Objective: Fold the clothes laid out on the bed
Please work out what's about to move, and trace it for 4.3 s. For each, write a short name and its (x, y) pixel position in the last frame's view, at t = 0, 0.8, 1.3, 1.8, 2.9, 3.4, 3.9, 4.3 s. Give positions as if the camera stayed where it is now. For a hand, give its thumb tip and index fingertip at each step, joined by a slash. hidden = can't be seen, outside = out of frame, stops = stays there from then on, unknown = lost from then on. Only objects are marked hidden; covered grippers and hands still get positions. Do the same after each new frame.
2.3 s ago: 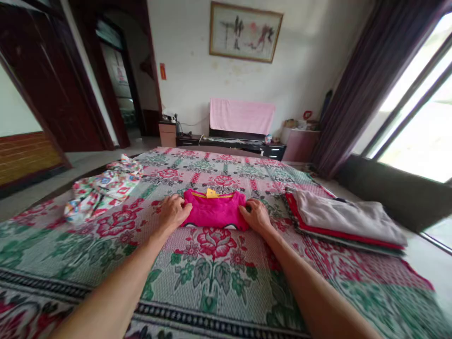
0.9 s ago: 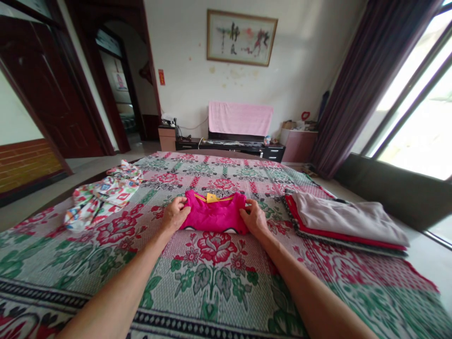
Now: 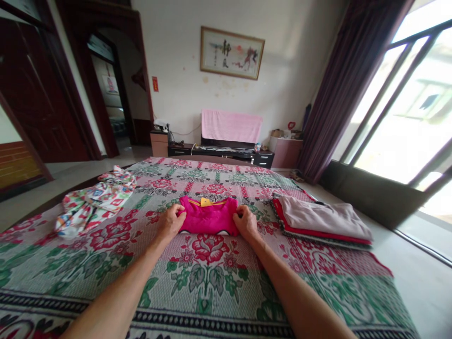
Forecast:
magenta shirt with yellow collar: (208, 217) (208, 216) (233, 207) (297, 205) (318, 214) (313, 211) stops
left hand: (183, 212)/(184, 211) (183, 212)/(185, 210) (208, 200)/(210, 198) (273, 196)/(277, 193) (293, 222)/(288, 211) (183, 214)/(184, 212) (156, 211)/(157, 207) (114, 207)/(105, 210)
right hand: (236, 214)/(236, 211) (235, 214)/(233, 211) (265, 202)/(259, 197) (334, 199)/(326, 194) unknown

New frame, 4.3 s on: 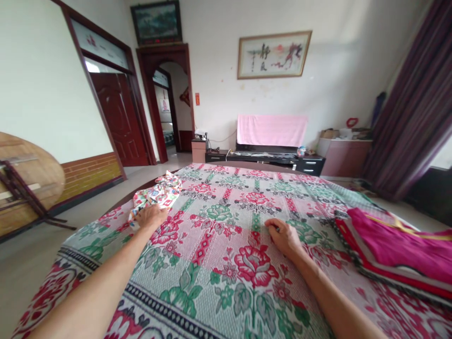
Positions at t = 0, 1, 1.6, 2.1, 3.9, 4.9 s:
white garment with colorful print: (158, 197) (191, 204) (193, 203) (205, 209) (241, 212) (241, 219)
left hand: (165, 207)/(159, 209) (241, 224)/(246, 223) (181, 226)/(186, 213) (216, 228)/(207, 230) (201, 192)/(202, 188) (196, 209)/(198, 210)

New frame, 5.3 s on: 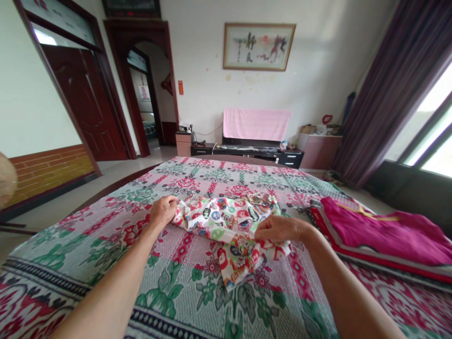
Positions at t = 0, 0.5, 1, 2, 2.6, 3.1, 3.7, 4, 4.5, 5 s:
white garment with colorful print: (232, 229) (238, 232) (236, 230) (235, 226) (238, 231) (237, 198) (239, 202) (238, 198) (237, 205) (238, 212)
left hand: (174, 202)/(178, 199) (197, 222)/(200, 216) (192, 203)/(192, 204) (187, 190)/(186, 192) (202, 207)/(199, 207) (201, 176)/(199, 165) (195, 195)/(198, 189) (194, 190)/(196, 188) (176, 202)/(178, 204) (174, 210)/(176, 213)
right hand: (258, 235)/(262, 245) (267, 209)/(262, 207) (273, 204)/(273, 193) (282, 197)/(281, 192) (267, 207)/(267, 208) (266, 163)/(266, 156) (243, 268)/(233, 248) (252, 235)/(242, 235) (288, 244)/(288, 251) (283, 216)/(279, 219)

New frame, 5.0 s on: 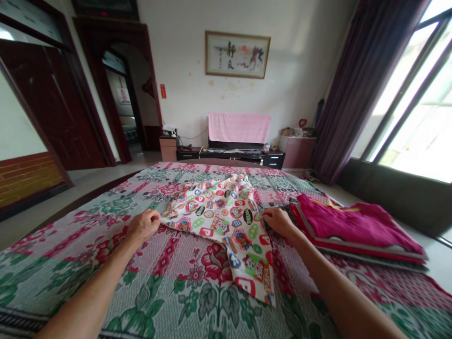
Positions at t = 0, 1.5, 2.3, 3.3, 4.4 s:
white garment with colorful print: (222, 215) (220, 213) (219, 213) (217, 230) (220, 235)
left hand: (156, 219)/(158, 221) (157, 221)/(160, 222) (156, 223)/(158, 228) (180, 201)/(178, 202) (187, 211)/(188, 206)
right hand: (265, 215)/(261, 218) (253, 213)/(253, 210) (265, 225)/(254, 222) (252, 201)/(252, 198) (258, 205)/(261, 206)

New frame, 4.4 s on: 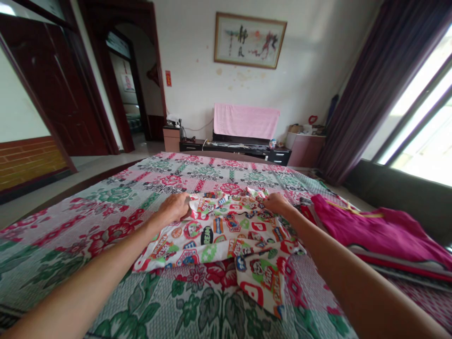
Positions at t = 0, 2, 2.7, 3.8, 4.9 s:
white garment with colorful print: (222, 233) (221, 209) (216, 207) (220, 207) (219, 210)
right hand: (265, 203)/(267, 204) (258, 194)/(254, 187) (265, 207)/(265, 207) (270, 207)/(273, 206) (270, 230)/(271, 230)

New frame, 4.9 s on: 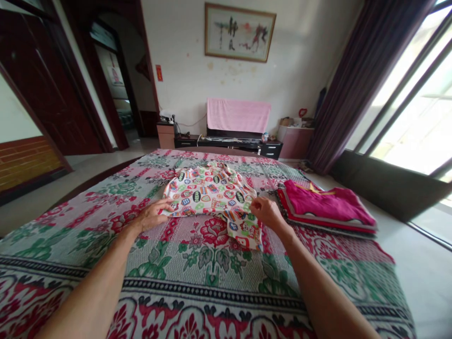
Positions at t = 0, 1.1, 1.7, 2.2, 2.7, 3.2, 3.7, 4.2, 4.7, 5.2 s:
left hand: (165, 217)/(172, 213) (170, 208)/(169, 215) (175, 212)/(175, 202) (175, 213)/(172, 200) (167, 203)/(163, 204) (173, 194)/(169, 191) (162, 197)/(160, 201) (167, 188)/(167, 191) (167, 187)/(169, 189) (169, 189)/(175, 178)
right hand: (251, 207)/(252, 208) (249, 220)/(251, 227) (252, 188)/(254, 191) (255, 190)/(257, 188) (248, 200)/(244, 199) (249, 200)/(244, 200) (249, 200)/(245, 200) (185, 189)/(177, 185) (177, 192)/(173, 187) (172, 191)/(168, 185)

